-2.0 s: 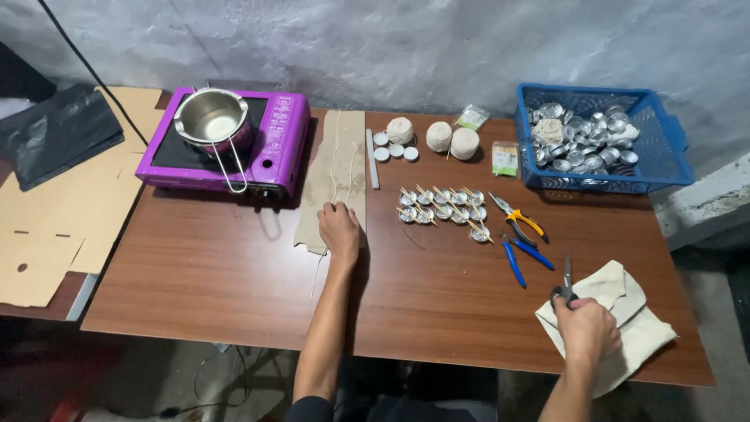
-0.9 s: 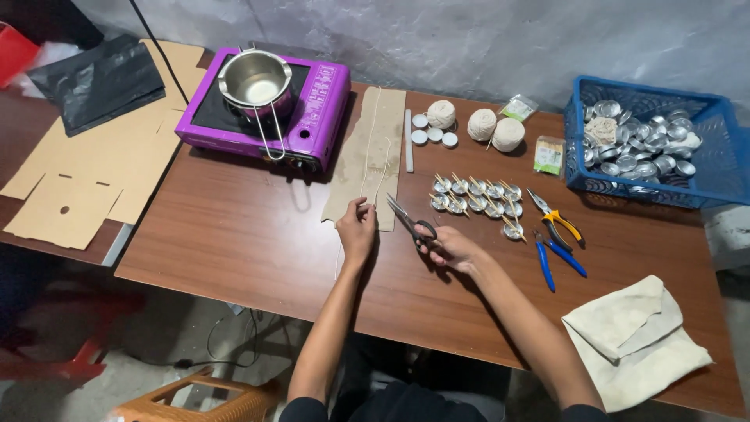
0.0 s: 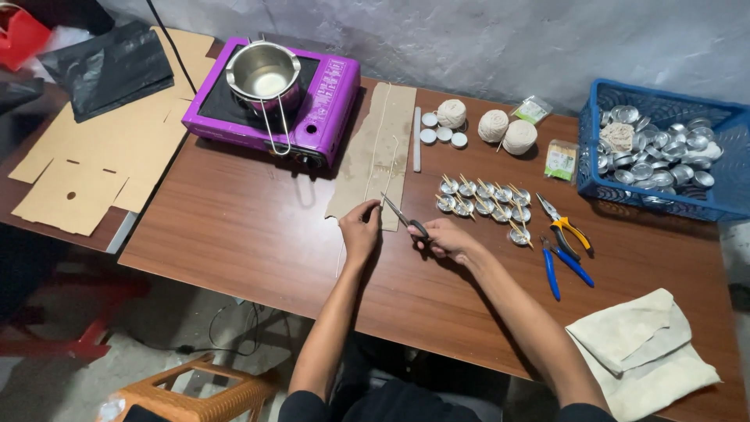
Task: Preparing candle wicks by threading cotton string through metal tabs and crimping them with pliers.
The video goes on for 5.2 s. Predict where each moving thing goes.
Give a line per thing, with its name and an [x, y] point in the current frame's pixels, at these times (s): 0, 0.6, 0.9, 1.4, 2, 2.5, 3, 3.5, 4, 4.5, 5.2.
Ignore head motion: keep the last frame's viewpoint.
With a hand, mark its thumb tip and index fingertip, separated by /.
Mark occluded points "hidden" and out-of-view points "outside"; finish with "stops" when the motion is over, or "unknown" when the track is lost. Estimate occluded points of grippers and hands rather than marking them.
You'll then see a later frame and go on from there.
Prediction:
black-handled scissors: [407, 220] [456, 269] [566, 296] [650, 295] [635, 298] stops
short piece of cotton wick: hidden [379, 237] [426, 275] [435, 275] [445, 263] [438, 265] stops
left hand: [376, 209]/[380, 202] [388, 236]/[383, 220] [418, 267]/[418, 242] [426, 282]/[427, 275] [438, 266]/[439, 260] [435, 286]/[437, 270] [429, 301]/[430, 282] [429, 295]/[428, 279] stops
right hand: [409, 230]/[415, 239] [449, 288]/[455, 282] [561, 322]/[580, 322] [638, 315]/[663, 322] [627, 325]/[636, 335] [558, 262]/[559, 262] [555, 191]/[548, 186] [553, 190]/[544, 175] [547, 185]/[553, 160] [546, 182]/[554, 159] [546, 187]/[560, 168]

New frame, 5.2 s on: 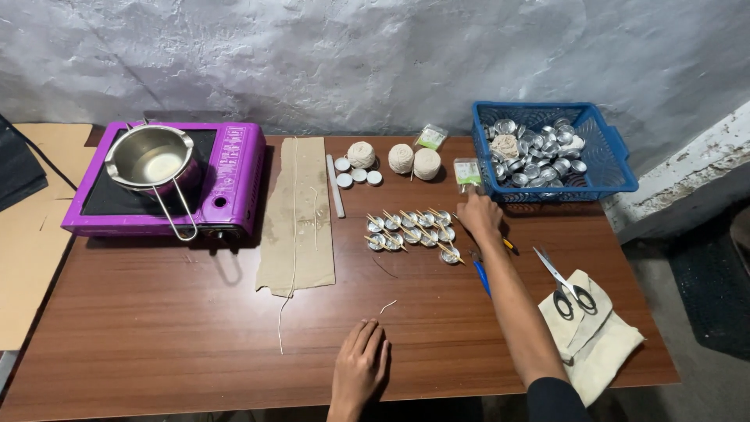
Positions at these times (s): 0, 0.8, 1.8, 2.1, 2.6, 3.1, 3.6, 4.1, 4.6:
pair of wooden toothpicks: hidden hidden [434, 274] [397, 362] [405, 376] [406, 370] [399, 339] [396, 331] [385, 320]
left hand: [387, 342]/[383, 328] [387, 343]/[383, 329] [373, 341]/[366, 319] [385, 366]/[386, 349] [394, 371]/[398, 371] [403, 382]/[407, 374] [392, 349]/[395, 343] [385, 342]/[389, 340] [376, 334]/[380, 330]
right hand: [466, 203]/[473, 184] [471, 191]/[474, 195] [440, 291]/[443, 288] [410, 370]/[413, 372] [413, 383]/[419, 385] [416, 366]/[411, 360] [406, 336]/[404, 331] [417, 325]/[410, 319] [398, 306]/[400, 304]

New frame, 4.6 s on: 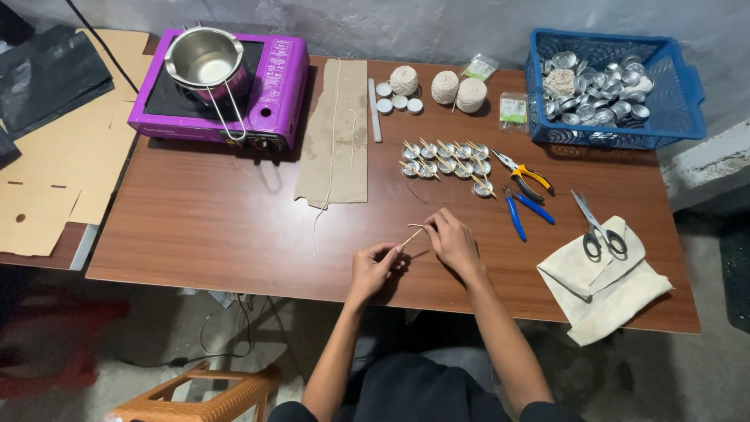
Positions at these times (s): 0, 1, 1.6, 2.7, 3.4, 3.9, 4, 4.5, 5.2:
short piece of cotton wick: [416, 225] [414, 239] [411, 242] [439, 230] [435, 232] [437, 233] stops
pair of wooden toothpicks: [411, 237] [408, 244] [405, 246] [438, 230] stops
left hand: [401, 248]/[405, 246] [398, 251]/[402, 251] [397, 250]/[400, 251] [431, 228]/[432, 232] [428, 230]/[429, 233] [427, 229]/[428, 232] [427, 229]/[428, 231] [428, 229]/[428, 230] [435, 240]/[438, 233]
right hand: [425, 227]/[426, 226] [418, 236]/[417, 237] [413, 245]/[413, 243] [449, 232]/[444, 226] [443, 233]/[439, 230] [444, 231]/[441, 228] [444, 231]/[440, 227] [443, 237]/[441, 223] [443, 238]/[440, 234]

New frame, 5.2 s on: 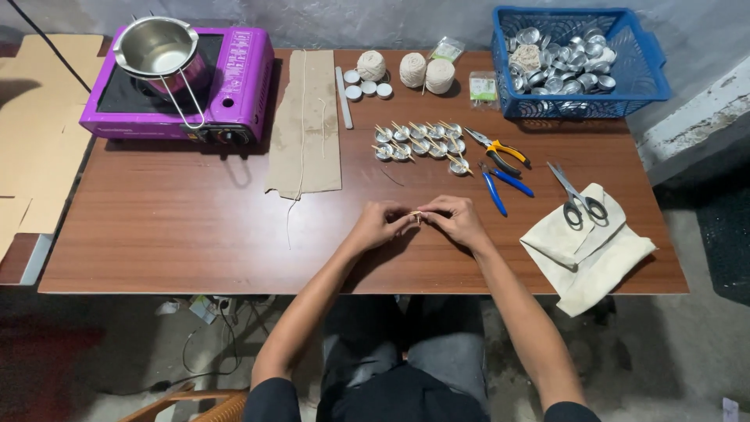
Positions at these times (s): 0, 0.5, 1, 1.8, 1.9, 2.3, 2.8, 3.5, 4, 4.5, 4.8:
right hand: [421, 215]/[418, 211] [419, 218]/[415, 212] [421, 213]/[415, 208] [424, 205]/[421, 197] [428, 201]/[426, 189] [522, 341]/[493, 373] unknown

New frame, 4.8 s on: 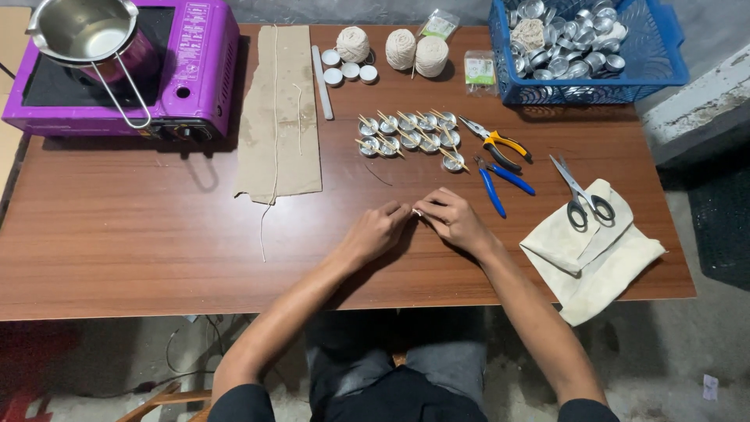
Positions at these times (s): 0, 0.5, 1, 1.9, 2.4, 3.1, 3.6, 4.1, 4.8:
short piece of cotton wick: [417, 212] [415, 213] [376, 186] [382, 192] [391, 200] stops
pair of wooden toothpicks: [416, 210] [414, 210] [380, 181] [386, 187] [389, 198] [392, 200] [397, 200] stops
thin dark wire piece: [377, 175] [377, 175] [380, 182] [397, 190] hidden hidden hidden hidden hidden
left hand: [408, 220]/[410, 221] [409, 220]/[408, 224] [371, 195]/[375, 196] [379, 200]/[382, 201] [382, 208]/[384, 206] [379, 210]/[384, 207] [379, 211]/[387, 206] [384, 210]/[388, 207] [385, 209]/[392, 208]
right hand: [417, 212]/[412, 209] [416, 213]/[410, 208] [401, 191]/[400, 184] [408, 190]/[402, 176] [400, 202]/[388, 191] [398, 205]/[389, 189] [401, 207]/[395, 197] [402, 203]/[397, 201] [401, 209]/[396, 209]

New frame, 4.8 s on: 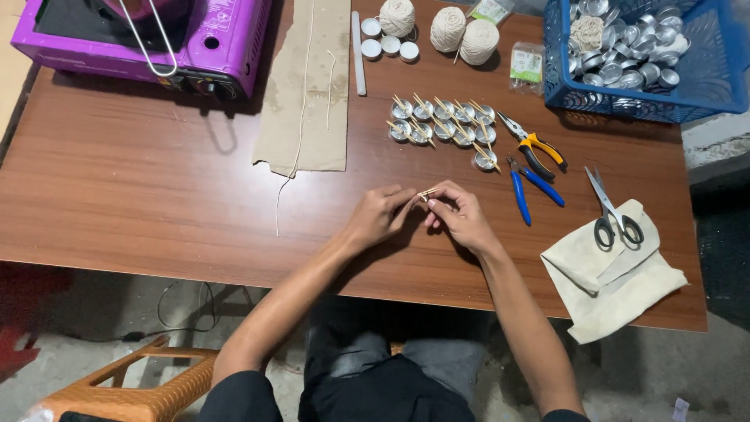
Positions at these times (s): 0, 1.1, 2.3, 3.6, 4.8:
short piece of cotton wick: [423, 197] [423, 209] [429, 211] [436, 210] [431, 216]
pair of wooden toothpicks: [427, 192] [424, 206] [428, 208] [435, 207] [432, 215]
left hand: [413, 201]/[419, 201] [415, 207]/[425, 208] [423, 210]/[429, 211] [419, 214]/[423, 214] [427, 216]/[432, 221]
right hand: [427, 202]/[422, 201] [431, 210]/[421, 203] [432, 209]/[427, 208] [438, 206]/[434, 204] [433, 220]/[431, 214]

